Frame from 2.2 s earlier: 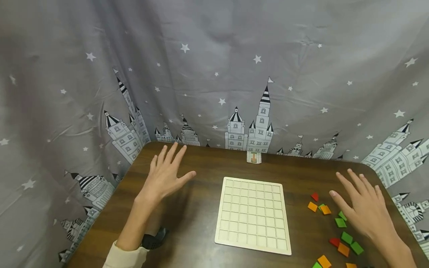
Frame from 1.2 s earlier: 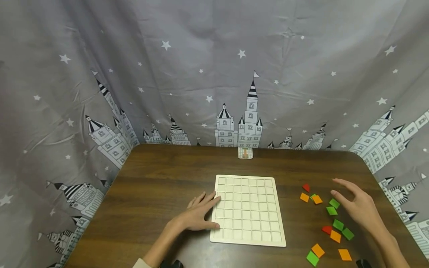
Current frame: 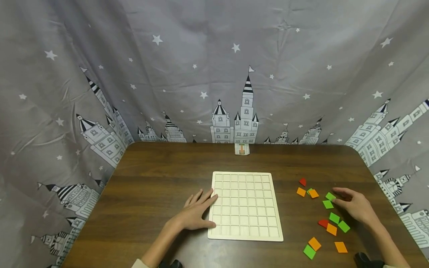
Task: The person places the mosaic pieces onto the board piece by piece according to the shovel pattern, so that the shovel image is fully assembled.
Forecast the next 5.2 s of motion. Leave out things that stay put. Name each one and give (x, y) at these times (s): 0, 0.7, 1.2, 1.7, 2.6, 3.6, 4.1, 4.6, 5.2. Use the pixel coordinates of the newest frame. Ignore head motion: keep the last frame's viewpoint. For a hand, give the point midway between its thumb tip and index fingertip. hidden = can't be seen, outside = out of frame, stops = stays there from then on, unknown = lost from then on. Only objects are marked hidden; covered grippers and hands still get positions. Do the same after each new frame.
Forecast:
green square tile: (330, 197) (330, 197) (330, 195) (329, 193) (312, 183) (260, 176) (252, 176) stops
right hand: (323, 193) (321, 195) (323, 195) (320, 193) (303, 183) (251, 175) (244, 175) stops

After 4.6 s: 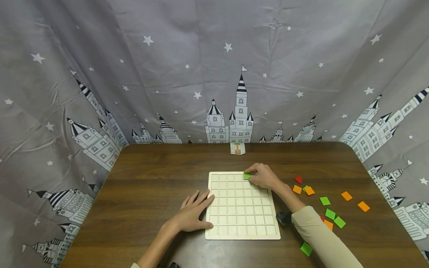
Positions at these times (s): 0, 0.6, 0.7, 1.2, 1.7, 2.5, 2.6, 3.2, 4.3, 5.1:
green square tile: (325, 201) (325, 201) (325, 201) (325, 201) (325, 201) (325, 201) (325, 201) (325, 201) (322, 198) (299, 185)
right hand: (239, 176) (239, 176) (239, 176) (238, 176) (239, 174) (289, 176) (294, 178) (313, 197) (313, 197) (289, 184)

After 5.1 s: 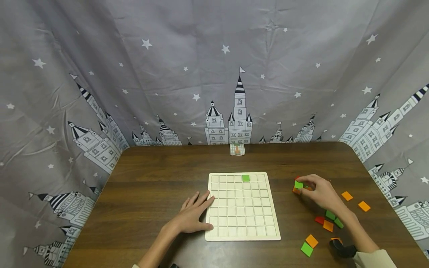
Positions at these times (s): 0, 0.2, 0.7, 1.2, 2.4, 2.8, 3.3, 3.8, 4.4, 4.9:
green square tile: (299, 185) (289, 182) (264, 176) (246, 174) (239, 176) stops
right hand: (289, 185) (279, 182) (254, 176) (238, 174) (230, 176) (229, 177) (229, 178) (229, 177) (256, 173) (296, 184)

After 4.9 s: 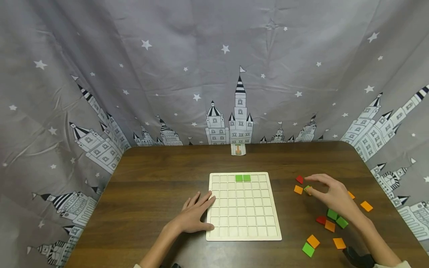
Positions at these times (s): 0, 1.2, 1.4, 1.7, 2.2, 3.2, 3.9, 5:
green square tile: (342, 222) (343, 221) (342, 221) (342, 217) (323, 198) (264, 175) (240, 173) (232, 176)
right hand: (297, 184) (330, 218) (330, 219) (330, 214) (311, 197) (253, 175) (230, 173) (223, 177)

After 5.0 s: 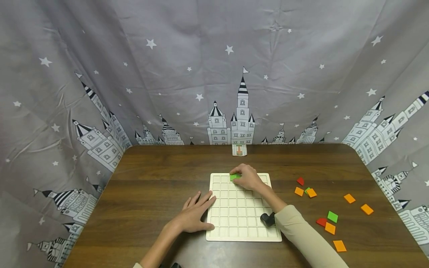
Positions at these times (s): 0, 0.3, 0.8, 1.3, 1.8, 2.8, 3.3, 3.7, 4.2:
right hand: (224, 177) (222, 178) (221, 178) (222, 178) (239, 175) (291, 179) (300, 188) (300, 193) (301, 196)

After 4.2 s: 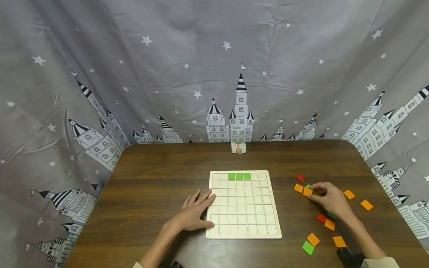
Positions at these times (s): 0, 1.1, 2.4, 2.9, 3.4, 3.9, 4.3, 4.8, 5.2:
orange square tile: (308, 192) (264, 177) (240, 183) stops
orange square tile: (298, 188) (298, 188) (298, 188) (298, 188) (298, 188) (298, 188) (299, 187) (295, 186) (280, 182)
right hand: (300, 193) (258, 174) (233, 181) (234, 180) (260, 177) (287, 184) (289, 187) (285, 186) (270, 182)

